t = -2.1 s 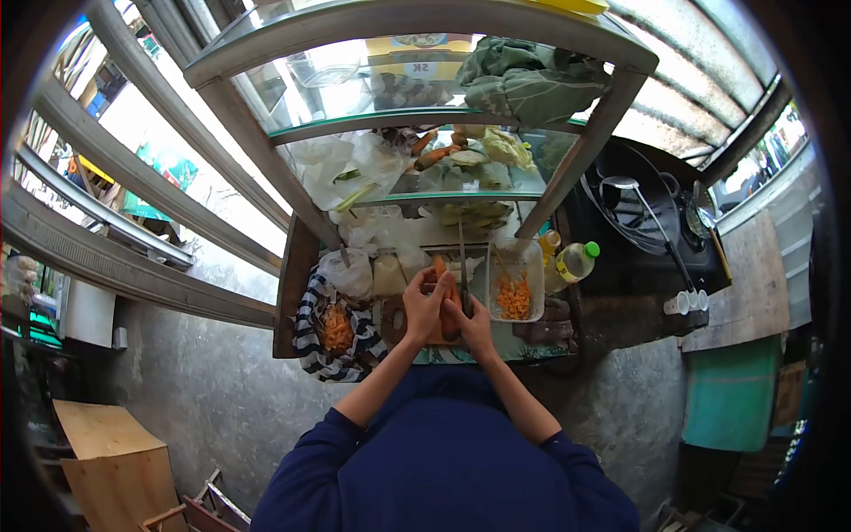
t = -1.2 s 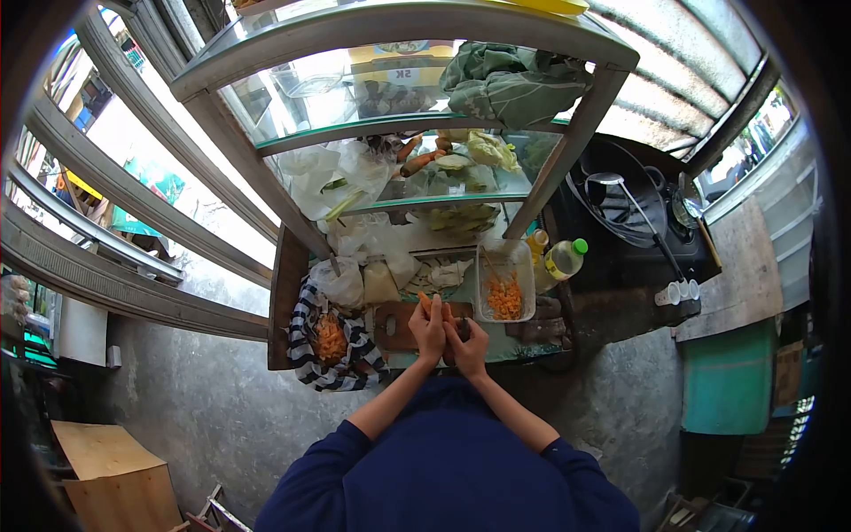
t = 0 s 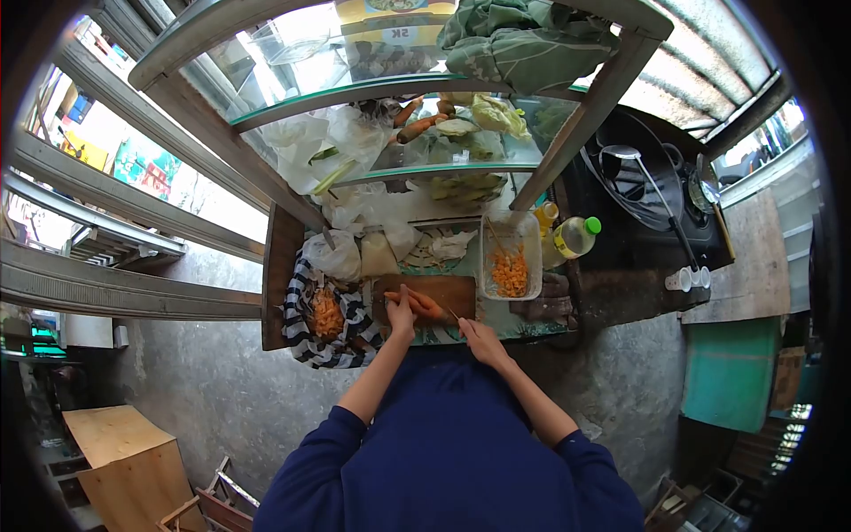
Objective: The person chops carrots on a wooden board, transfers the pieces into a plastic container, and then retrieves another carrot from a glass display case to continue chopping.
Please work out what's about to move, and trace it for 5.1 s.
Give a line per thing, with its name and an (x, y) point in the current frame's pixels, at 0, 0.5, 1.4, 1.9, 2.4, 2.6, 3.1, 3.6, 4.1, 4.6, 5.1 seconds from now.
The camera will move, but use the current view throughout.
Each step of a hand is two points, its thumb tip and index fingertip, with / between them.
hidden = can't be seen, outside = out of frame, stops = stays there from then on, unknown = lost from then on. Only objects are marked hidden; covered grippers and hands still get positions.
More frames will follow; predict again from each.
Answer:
left hand: (401, 283)/(406, 289) (409, 295)/(405, 295) (434, 321)/(415, 310) (445, 317)/(426, 307) (445, 316)/(426, 306) (445, 316)/(426, 307) (444, 316)/(425, 306) (443, 316)/(425, 306) (444, 316)/(425, 307) (443, 315)/(424, 307) (437, 308)/(418, 294)

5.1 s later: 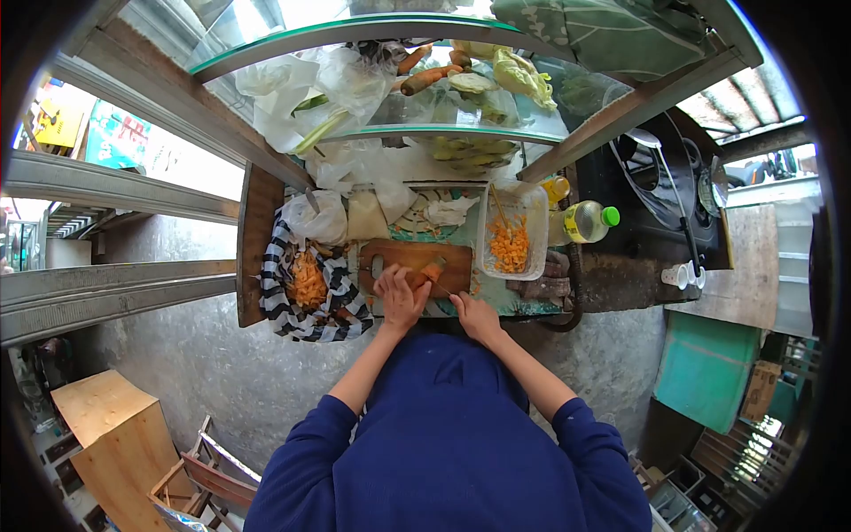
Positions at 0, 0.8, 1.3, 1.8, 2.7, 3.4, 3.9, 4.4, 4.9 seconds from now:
kitchen knife with dark handle: (443, 290) (440, 286) (439, 284) (439, 283) (454, 295) (439, 290) (433, 260) (448, 271) (454, 290)
long carrot piece: hidden hidden hidden hidden (425, 299) (420, 306) (399, 279) (402, 277) (405, 274)
short tapered carrot piece: hidden hidden hidden hidden (413, 291) (410, 286) (389, 258) (384, 260) (380, 262)
left hand: (431, 283)/(411, 266) (444, 241)/(445, 218) (443, 239)/(444, 218) (444, 240)/(445, 221) (403, 299)/(401, 281) (416, 308)/(416, 284) (403, 274)/(387, 250) (429, 288)/(425, 259) (435, 283)/(428, 267)
right hand: (455, 296)/(462, 302) (452, 293)/(462, 301) (450, 292)/(461, 298) (450, 291)/(461, 296) (448, 302)/(457, 289) (434, 299)/(438, 283) (431, 280)/(440, 258) (440, 275)/(450, 261) (464, 296)/(461, 314)

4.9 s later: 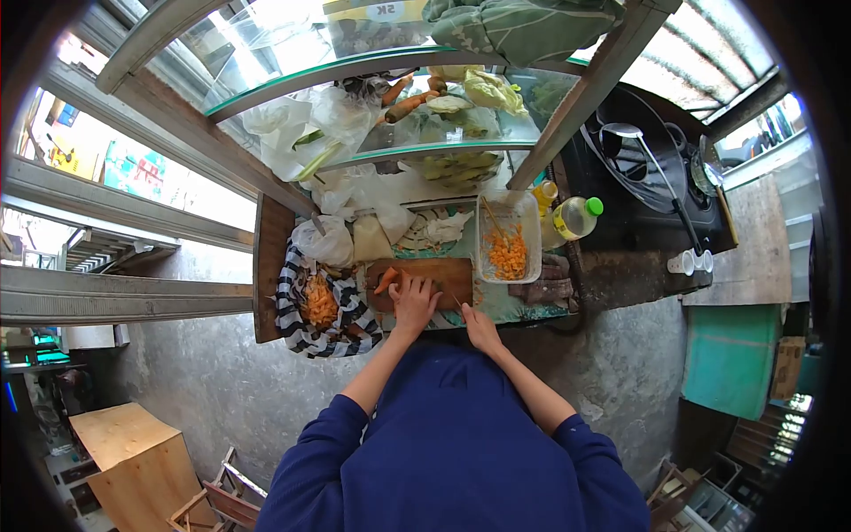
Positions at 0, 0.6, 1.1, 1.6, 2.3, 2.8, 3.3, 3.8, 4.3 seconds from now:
left hand: (438, 294)/(430, 279) (435, 294)/(428, 279) (437, 294)/(429, 281) (436, 290)/(427, 275) (456, 268)/(458, 250) (455, 268)/(455, 249) (453, 265)/(452, 249) (448, 262)/(448, 247) (444, 261)/(442, 253)

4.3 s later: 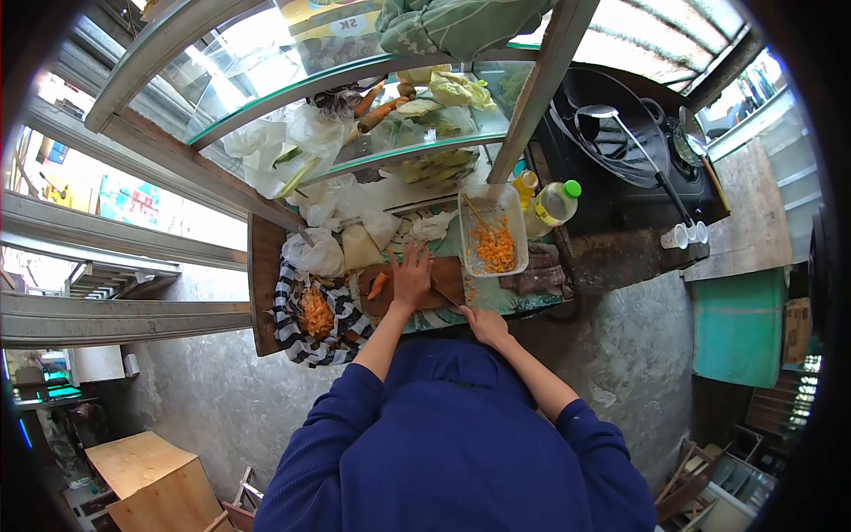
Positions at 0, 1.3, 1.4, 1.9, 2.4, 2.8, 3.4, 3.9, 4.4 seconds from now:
kitchen knife with dark handle: (445, 298) (446, 317) (435, 302) (440, 280) (440, 324) (433, 323) (428, 318) (417, 307) (427, 312)
left hand: (431, 261)/(428, 253) (317, 318)/(304, 304) (344, 316)/(332, 301) (404, 298)/(389, 279) (394, 300)/(392, 289) (399, 311)/(390, 303) (401, 303)/(397, 291) (403, 303)/(398, 292) (410, 289)/(404, 284)
right hand: (463, 306)/(471, 319) (432, 322)/(449, 318) (417, 309)/(437, 296) (427, 288)/(445, 267) (449, 332)/(450, 327) (442, 332)/(442, 339) (441, 331)/(448, 340) (432, 319)/(439, 325) (436, 323)/(441, 334)

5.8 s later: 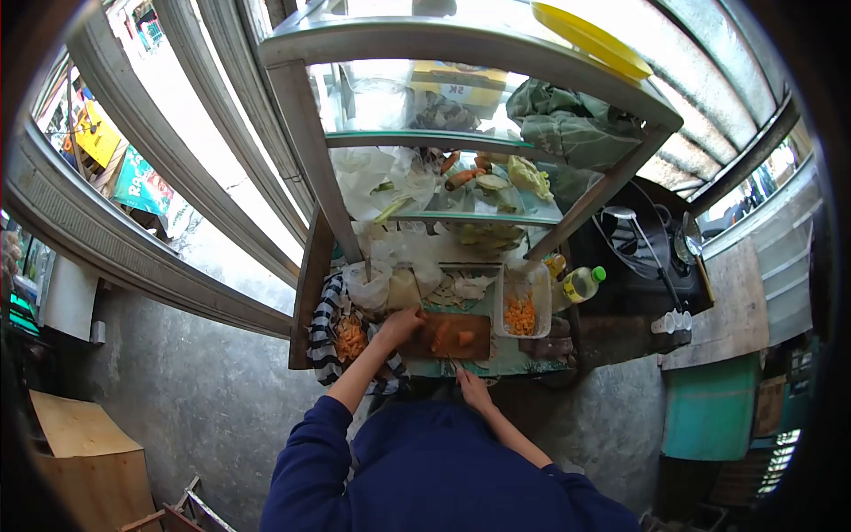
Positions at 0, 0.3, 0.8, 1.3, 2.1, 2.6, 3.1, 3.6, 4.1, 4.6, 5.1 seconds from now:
kitchen knife with dark handle: (453, 364) (458, 366) (455, 366) (452, 373) (452, 372) (448, 366) (460, 364) (462, 367) (463, 368) (464, 367) (478, 360)
long carrot piece: (443, 336) (443, 336) (443, 336) (443, 336) (443, 336) (443, 336) (443, 336) (443, 336) (443, 336) (448, 329) (430, 324)
short tapered carrot piece: (419, 317) (425, 327) (426, 336) (425, 337) (424, 337) (426, 335) (426, 330) (415, 325) stops
left hand: (416, 326)/(423, 322) (419, 322)/(423, 319) (425, 348)/(421, 333) (421, 351)/(420, 336) (421, 351)/(419, 335) (423, 349)/(419, 333) (431, 336)/(429, 326) (409, 318)/(407, 312) (346, 338)/(340, 331) (446, 356)/(447, 333) (425, 341)/(433, 329)
right hand: (460, 369)/(459, 381) (465, 369)/(466, 382) (461, 373)/(461, 385) (455, 380)/(459, 391) (458, 381)/(462, 391) (454, 372)/(456, 381) (464, 373)/(462, 380) (466, 372)/(464, 379) (468, 372)/(466, 381) (461, 373)/(466, 370) (476, 374)/(481, 371)

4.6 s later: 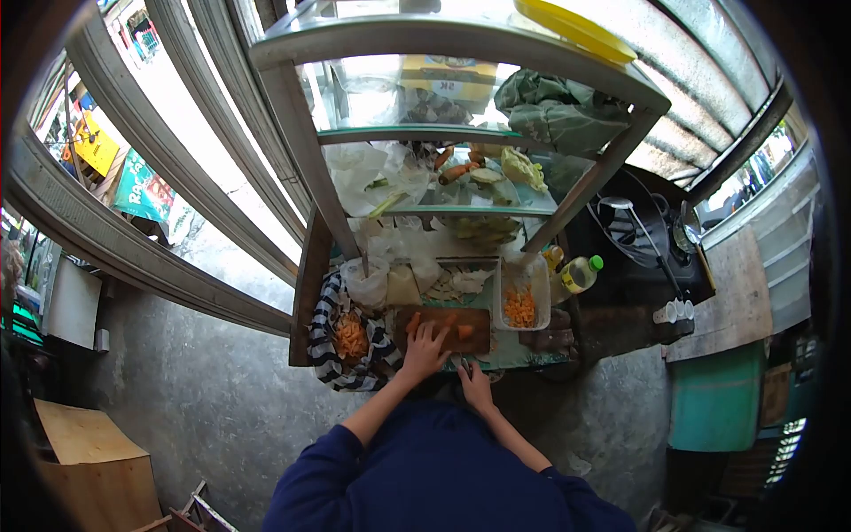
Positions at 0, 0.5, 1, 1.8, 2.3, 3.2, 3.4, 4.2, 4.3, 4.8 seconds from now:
kitchen knife with dark handle: (464, 360) (478, 353) (483, 355) (475, 361) (473, 360) (472, 356) (469, 352) stops
long carrot piece: (447, 323) (429, 319) stops
left hand: (446, 350)/(445, 326) (424, 336)/(432, 323) (464, 341)/(464, 321) (457, 342)/(450, 327) (458, 343)/(450, 327) (457, 343)/(450, 326) (457, 342)/(450, 326) (455, 342)/(451, 327) (455, 342)/(451, 326) (479, 315)/(478, 306)
right hand: (461, 366)/(467, 364) (477, 367)/(482, 364) (480, 362)/(484, 362) (480, 366)/(479, 372) (479, 365)/(478, 372) (476, 362)/(478, 369) (476, 362)/(477, 367) (474, 355)/(476, 364) stops

